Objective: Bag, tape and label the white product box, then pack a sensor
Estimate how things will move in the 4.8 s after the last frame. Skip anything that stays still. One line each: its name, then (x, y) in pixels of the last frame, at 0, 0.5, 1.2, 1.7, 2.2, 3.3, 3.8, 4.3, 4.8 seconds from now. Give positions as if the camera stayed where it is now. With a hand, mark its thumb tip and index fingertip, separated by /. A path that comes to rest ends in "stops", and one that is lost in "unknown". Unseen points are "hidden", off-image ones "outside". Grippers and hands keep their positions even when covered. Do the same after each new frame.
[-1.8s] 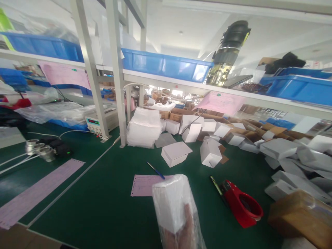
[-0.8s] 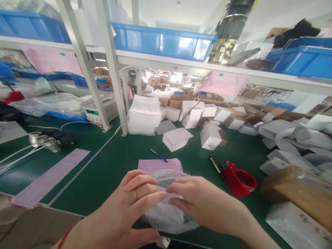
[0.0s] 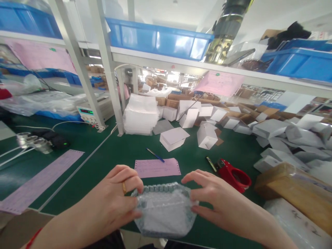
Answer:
white box in bubble-wrap bag: (164, 211) (167, 211) (166, 208) (165, 206) (167, 206) (167, 207) (167, 209) (170, 208) (172, 210)
right hand: (193, 210)/(198, 211) (189, 203)/(201, 219) (189, 194)/(182, 191) (183, 180)/(185, 189) (188, 188)/(180, 194) (188, 189)/(182, 193) (192, 211)/(179, 193) (198, 209)/(184, 196) (193, 207)/(192, 210)

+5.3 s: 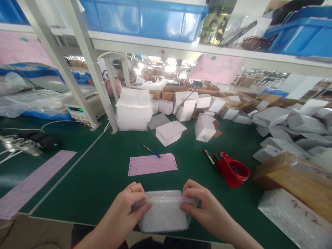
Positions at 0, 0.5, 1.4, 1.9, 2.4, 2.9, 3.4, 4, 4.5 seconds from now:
white box in bubble-wrap bag: (164, 212) (164, 213) (163, 212) (159, 211) (155, 203) (164, 213) (165, 210) (162, 206) (159, 211)
red tape dispenser: (232, 169) (232, 169) (232, 169) (232, 169) (232, 169) (232, 169) (232, 169) (227, 166) (205, 180)
left hand: (151, 200)/(146, 216) (147, 194)/(135, 213) (140, 198)/(141, 202) unknown
right hand: (180, 204)/(187, 211) (179, 189)/(188, 207) (184, 189)/(181, 204) (182, 195)/(176, 207) (175, 205)/(165, 212) (176, 195)/(168, 201) (173, 184)/(174, 197) (222, 163)/(227, 168) (214, 181)/(209, 186)

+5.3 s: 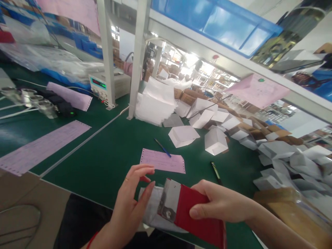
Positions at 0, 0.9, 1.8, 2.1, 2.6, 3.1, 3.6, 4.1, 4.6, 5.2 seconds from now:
white box in bubble-wrap bag: (155, 209) (155, 209) (155, 209) (155, 209) (155, 209) (164, 209) (166, 210) (180, 214) (185, 209) (147, 202)
red tape dispenser: (193, 211) (195, 209) (215, 216) (216, 213) (209, 211) (205, 209) (208, 212) (213, 211) (233, 219) (195, 207)
left hand: (150, 180)/(155, 175) (174, 190)/(164, 200) (159, 184)/(159, 199) (158, 181)/(154, 198) (147, 187)/(146, 205) (150, 190)/(150, 204) (149, 188)/(150, 175) (193, 243)/(180, 183) (179, 225)/(178, 190) (142, 232)/(142, 184)
right hand: (188, 217)/(195, 221) (192, 226)/(191, 224) (217, 229)/(228, 224) (211, 218)/(223, 217) (200, 214)/(216, 213) (196, 211)/(210, 213) (198, 215)/(210, 215) (202, 214)/(214, 215) (228, 219)/(234, 223) (184, 209)/(192, 213)

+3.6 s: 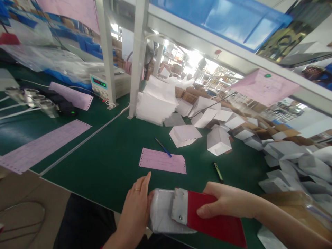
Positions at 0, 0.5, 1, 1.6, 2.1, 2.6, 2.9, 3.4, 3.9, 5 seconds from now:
white box in bubble-wrap bag: (164, 212) (175, 217) (180, 213) (142, 205) (142, 202) (148, 203) (148, 204) (152, 201) (155, 202) (165, 197)
red tape dispenser: (209, 216) (213, 215) (235, 224) (192, 211) (198, 211) (204, 214) (194, 210) (199, 207) (229, 207) (219, 201)
left hand: (148, 188)/(149, 175) (192, 248)/(179, 185) (178, 228)/(177, 191) (139, 234)/(140, 184) (145, 227)/(145, 187) (142, 221)/(139, 174) (138, 222)/(151, 180) (154, 216)/(158, 183) (143, 213)/(149, 184) (161, 205)/(167, 174)
right hand: (197, 219)/(211, 219) (201, 218)/(215, 219) (230, 224)/(237, 227) (182, 213)/(191, 216) (177, 214)/(192, 215) (193, 215)/(203, 219) (183, 211)/(187, 211) (185, 209)/(195, 211) (213, 209)/(230, 213) (206, 202)/(212, 199)

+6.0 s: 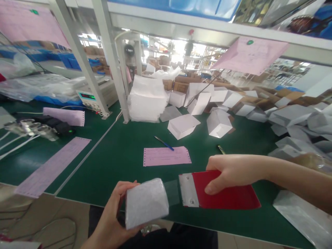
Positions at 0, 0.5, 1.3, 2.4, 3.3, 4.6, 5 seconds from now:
white box in bubble-wrap bag: (147, 203) (146, 200) (160, 203) (182, 197) (181, 201) (166, 201) (174, 224)
red tape dispenser: (219, 190) (192, 188) (206, 202) (221, 200) (237, 199) (202, 188) (199, 179)
left hand: (142, 215)/(136, 188) (139, 215)/(137, 184) (158, 218)/(159, 188) (192, 239)/(203, 219) (183, 206)/(192, 185) (172, 224)/(178, 205) (177, 233)/(174, 219)
right hand: (206, 195)/(222, 194) (181, 194)/(189, 189) (192, 208)/(207, 204) (209, 206)/(219, 200) (224, 199)/(238, 198) (193, 193)/(201, 186) (192, 181)/(195, 181)

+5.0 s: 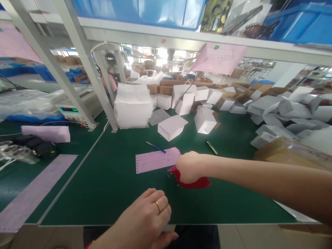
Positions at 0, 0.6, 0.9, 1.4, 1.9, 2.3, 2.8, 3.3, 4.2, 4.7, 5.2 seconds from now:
white box in bubble-wrap bag: (166, 227) (156, 220) (164, 208) (173, 197) (171, 193) (171, 193) (171, 193) (171, 193) (172, 185) (182, 191) (152, 197)
red tape dispenser: (189, 178) (212, 185) (219, 191) (234, 216) (214, 207) (210, 202) (203, 192) (209, 178) (205, 185) (208, 189) (200, 195)
left hand: (172, 236)/(168, 222) (157, 238)/(166, 215) (159, 229)/(174, 190) (178, 169)/(175, 171) (188, 186)/(179, 199) (175, 180)/(171, 196) (166, 175)/(160, 188) (147, 171)/(141, 183) (167, 192)/(158, 166) (164, 208)/(166, 170) (138, 209)/(135, 180)
right hand: (182, 181)/(186, 181) (202, 182)/(213, 191) (211, 186)/(216, 198) (231, 215)/(232, 221) (209, 213)/(222, 218) (208, 209)/(221, 210) (199, 192)/(211, 196) (202, 179)/(211, 187) (198, 185)/(206, 192) (205, 186)/(209, 195) (192, 197)/(201, 201)

